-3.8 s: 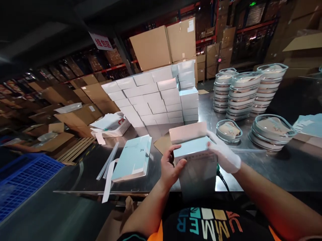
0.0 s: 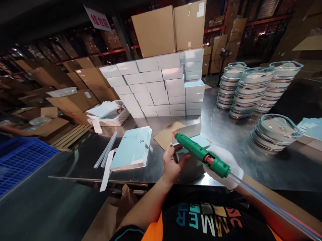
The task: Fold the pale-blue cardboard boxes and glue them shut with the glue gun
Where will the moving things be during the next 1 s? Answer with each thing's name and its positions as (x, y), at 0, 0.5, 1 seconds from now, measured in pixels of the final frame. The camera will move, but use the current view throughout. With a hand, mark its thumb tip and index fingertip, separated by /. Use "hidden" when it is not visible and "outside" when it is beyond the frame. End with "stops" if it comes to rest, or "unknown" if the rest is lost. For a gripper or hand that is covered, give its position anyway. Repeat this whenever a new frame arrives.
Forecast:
pale-blue cardboard box: (190, 154) (184, 153) (187, 151)
green glue gun: (202, 156) (214, 140) (212, 158)
left hand: (189, 154)/(183, 147) (177, 148)/(173, 143) (179, 148)/(177, 142)
right hand: (201, 159)/(201, 159) (210, 139)/(207, 148) unknown

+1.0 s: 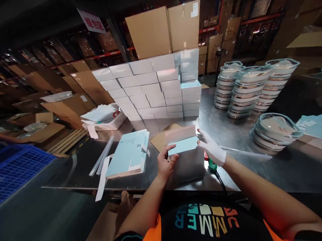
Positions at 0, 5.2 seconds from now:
pale-blue cardboard box: (185, 155) (192, 79)

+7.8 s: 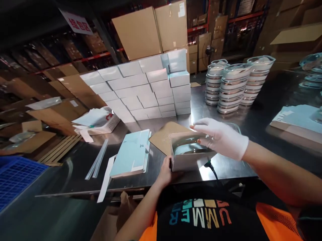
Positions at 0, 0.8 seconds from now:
right hand: (197, 135)/(194, 130) (199, 138)/(199, 135)

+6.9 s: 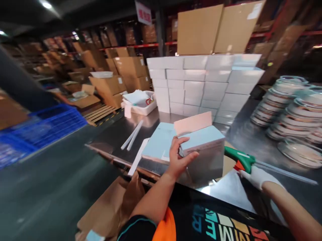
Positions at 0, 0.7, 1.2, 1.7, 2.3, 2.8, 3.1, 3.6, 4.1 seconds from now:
pale-blue cardboard box: (202, 153) (239, 163) (240, 169) (243, 177) (251, 180) (217, 128) (222, 144) (228, 169) (229, 168)
lidded glass dish: (300, 153) (300, 153) (300, 153) (300, 153) (300, 153) (298, 155) (285, 152) (242, 159) (214, 156)
left hand: (198, 151)/(189, 139) (237, 158)/(221, 145) (240, 162)/(224, 148) (232, 156)/(219, 145) (233, 163)/(233, 160) (213, 139)/(193, 113) (207, 156)/(197, 137) (219, 185)/(208, 165) (220, 176)/(211, 163)

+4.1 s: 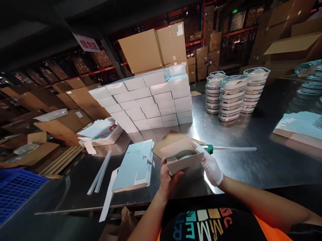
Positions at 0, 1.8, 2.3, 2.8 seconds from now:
green glue gun: (207, 149) (216, 156) hidden hidden
left hand: (181, 173)/(175, 165) (176, 160)/(171, 155) (178, 161)/(171, 156) (173, 160)/(168, 154)
right hand: (200, 161)/(191, 146) (205, 153)/(207, 153) unknown

